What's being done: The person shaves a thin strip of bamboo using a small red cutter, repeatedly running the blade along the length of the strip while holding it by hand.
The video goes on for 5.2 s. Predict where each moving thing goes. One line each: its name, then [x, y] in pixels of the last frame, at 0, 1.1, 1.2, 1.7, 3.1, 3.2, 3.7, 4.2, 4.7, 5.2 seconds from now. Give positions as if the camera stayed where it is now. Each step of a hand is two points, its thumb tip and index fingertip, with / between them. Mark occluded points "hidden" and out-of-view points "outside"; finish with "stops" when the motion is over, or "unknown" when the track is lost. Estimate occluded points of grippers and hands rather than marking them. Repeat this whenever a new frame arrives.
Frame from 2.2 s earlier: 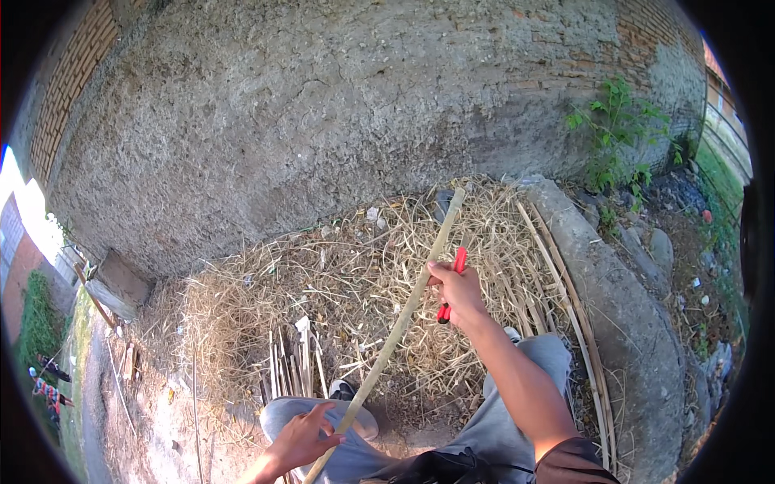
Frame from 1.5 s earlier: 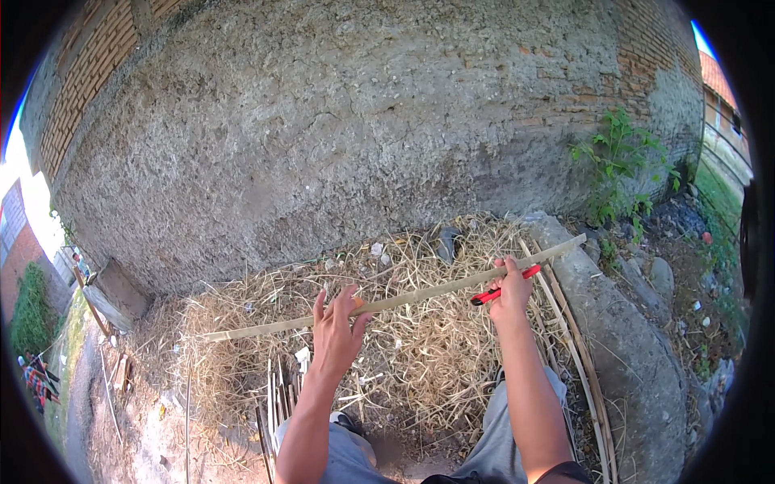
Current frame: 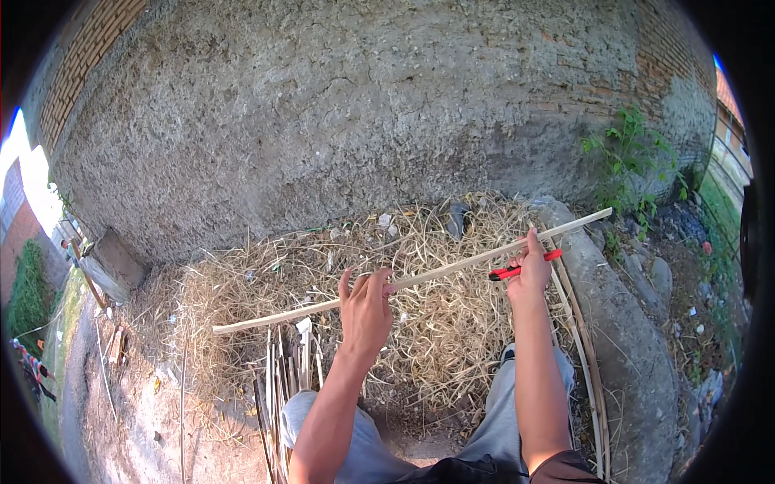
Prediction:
red utility cutter: [528, 265] [532, 264] [532, 263] [533, 265] [519, 262] [517, 261] [605, 312] [560, 466] [557, 452] [551, 451]
thin bamboo strip: [414, 280] [442, 271] [442, 271] [441, 276] [274, 257] [250, 296] hidden hidden hidden hidden
left hand: [385, 287]/[390, 270] [395, 287]/[394, 283] [397, 288]/[395, 284] [408, 296]/[398, 285] [241, 306]/[244, 309] [223, 349]/[227, 357] [336, 407]/[334, 414] [372, 396]/[366, 400] [444, 364]/[433, 366] [447, 362]/[436, 360]
right hand: [535, 229]/[527, 236] [538, 224]/[530, 239] [538, 224]/[531, 240] [541, 227]/[532, 242] [510, 228]/[520, 228] [504, 230]/[516, 227] [588, 293]/[590, 288] [556, 468]/[559, 468] [555, 459]/[555, 458] [551, 458]/[552, 457]

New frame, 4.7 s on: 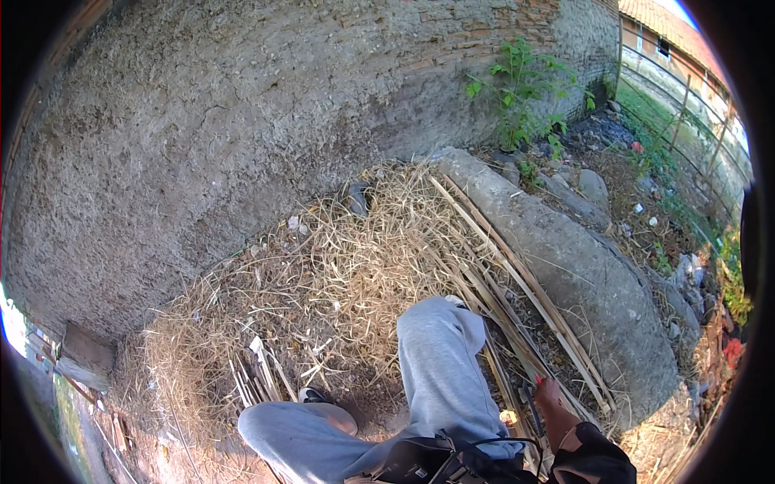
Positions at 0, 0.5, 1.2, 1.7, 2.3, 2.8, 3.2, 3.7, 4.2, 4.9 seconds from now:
red utility cutter: [539, 381] [531, 382] [552, 383] [575, 373] [611, 314] [529, 213] [344, 233] [377, 208] [387, 226] [387, 222]
thin bamboo strip: hidden hidden [533, 361] [546, 328] [583, 285] [453, 201] [302, 266] [220, 306] [240, 291] [254, 277]
left hand: [353, 339]/[346, 343] [355, 336]/[347, 337] [346, 347]/[338, 344] [313, 397]/[305, 395] [314, 453]/[307, 454] [199, 408]/[184, 406] [268, 283]/[250, 264] [222, 304]/[221, 300] [204, 313]/[204, 311] [209, 315]/[208, 314]
right hand: [539, 388]/[540, 387] [534, 388]/[536, 387] [542, 385]/[552, 388] [564, 373]/[571, 382] [605, 313]/[615, 307] [512, 220]/[527, 204] [338, 257]/[351, 238] [348, 219]/[361, 206] [369, 201]/[372, 206] [374, 188]/[372, 194]

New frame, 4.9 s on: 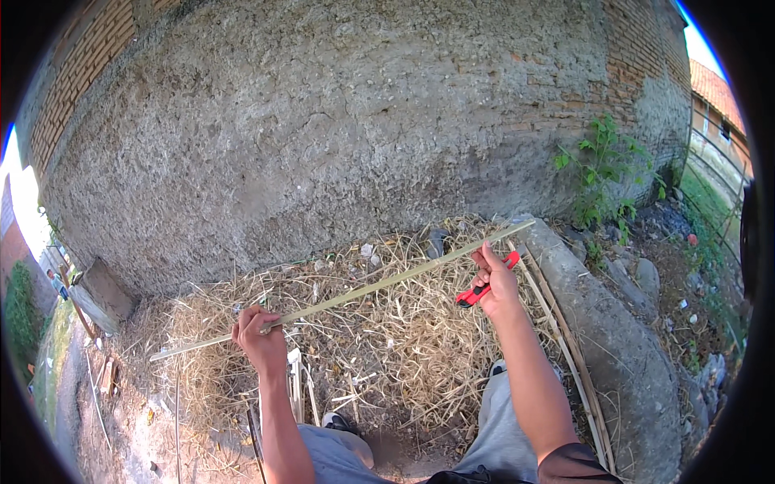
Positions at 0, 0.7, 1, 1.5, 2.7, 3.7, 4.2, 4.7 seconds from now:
red utility cutter: [488, 280] [483, 282] [470, 292] [475, 284] [462, 267] [439, 293] [437, 293] [447, 279]
thin bamboo strip: [345, 298] [359, 307] [361, 306] [340, 312] [325, 319] [370, 312] [367, 313] [364, 280]
left hand: [277, 319]/[278, 318] [284, 332]/[290, 321] [289, 332]/[295, 319] [286, 332]/[288, 316] [282, 334]/[283, 315] [333, 329]/[319, 304] [335, 325]/[328, 311] [323, 305]/[304, 291]
right hand: [486, 244]/[481, 249] [466, 252]/[468, 257] [447, 269]/[450, 275] [452, 269]/[452, 278] [448, 266]/[456, 273] [426, 301]/[429, 283] [428, 304]/[431, 287] [426, 292]/[443, 288]

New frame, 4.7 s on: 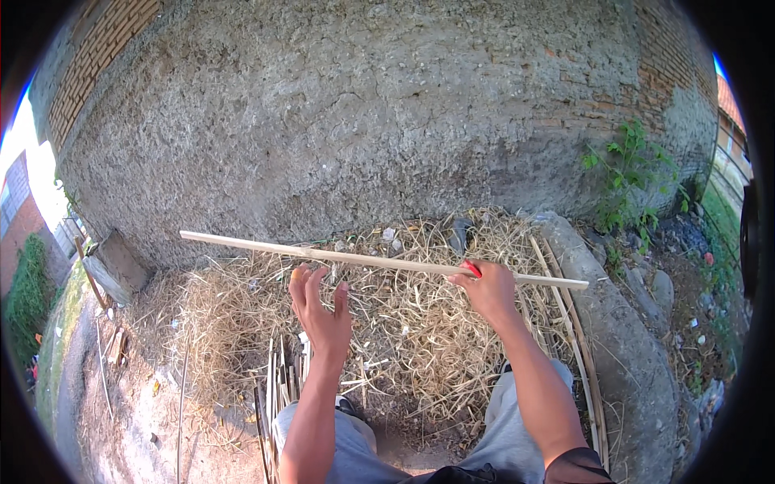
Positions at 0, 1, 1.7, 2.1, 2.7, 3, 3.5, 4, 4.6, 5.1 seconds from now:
thin bamboo strip: [387, 263] [386, 273] [395, 277] [392, 280] [372, 283] [378, 279] [380, 277] [387, 282] stops
left hand: [344, 285]/[325, 270] [305, 277]/[306, 275] [297, 285]/[301, 286] [291, 285]/[299, 287] [282, 286]/[290, 287] [287, 282]/[293, 281] [288, 281]/[292, 278] [286, 285]/[292, 288] [282, 288]/[288, 290] [268, 299]/[281, 298]

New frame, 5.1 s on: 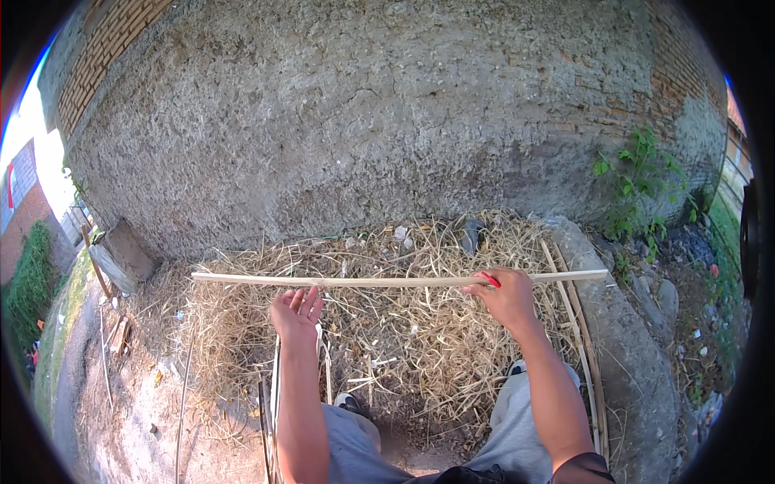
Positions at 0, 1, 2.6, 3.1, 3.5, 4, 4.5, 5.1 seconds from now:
red utility cutter: [490, 280] [498, 276] [499, 274] [501, 273] [499, 278] [466, 284] [452, 294] [461, 298]
thin bamboo strip: [402, 282] [400, 282] [519, 183] [546, 202] [509, 239] [471, 255] [464, 269] [474, 264]
left hand: [281, 293]/[294, 293] [273, 298]/[283, 293] [355, 280]/[354, 261] [359, 282]/[355, 261] [364, 284]/[355, 260] [410, 307]/[402, 295] [389, 317]/[387, 309] [400, 323]/[396, 308]
right hand: [466, 290]/[481, 275] [472, 287]/[484, 276] [474, 255]/[476, 257] [476, 252]/[477, 254] [476, 255]/[477, 257] [436, 282]/[436, 287] [428, 293]/[422, 294] [438, 291]/[427, 282]

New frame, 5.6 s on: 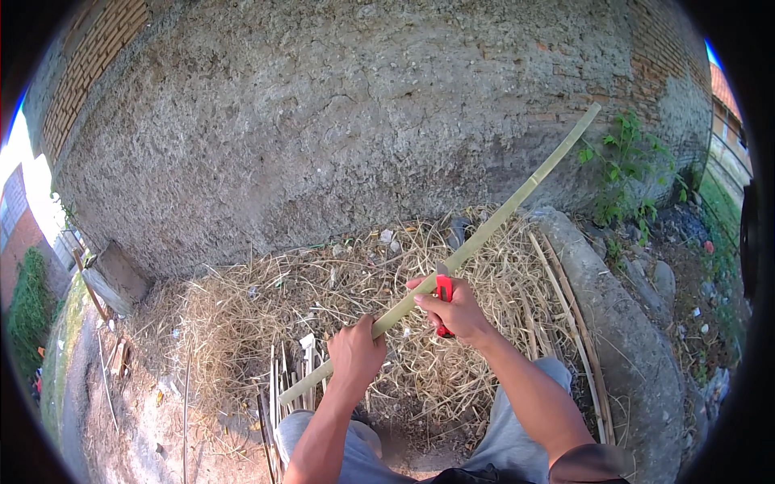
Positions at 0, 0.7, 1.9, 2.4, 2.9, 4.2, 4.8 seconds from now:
red utility cutter: [444, 299] [438, 299] [499, 260] [522, 253] [519, 256] [470, 268] [476, 269]
thin bamboo strip: [455, 261] [453, 265] [500, 211] [508, 233] [504, 234] [461, 179] [497, 193]
left hand: [376, 333]/[372, 329] [380, 330]/[369, 325] [398, 383]/[402, 348] [365, 361]/[361, 342] [352, 343]/[344, 333] [416, 333]/[401, 307] [418, 321]/[410, 337]
right hand: [418, 299]/[409, 290] [412, 301]/[406, 297] [484, 235]/[481, 224] [515, 226]/[513, 217] [510, 227]/[510, 219] [431, 272]/[442, 276] [443, 260]/[452, 266]

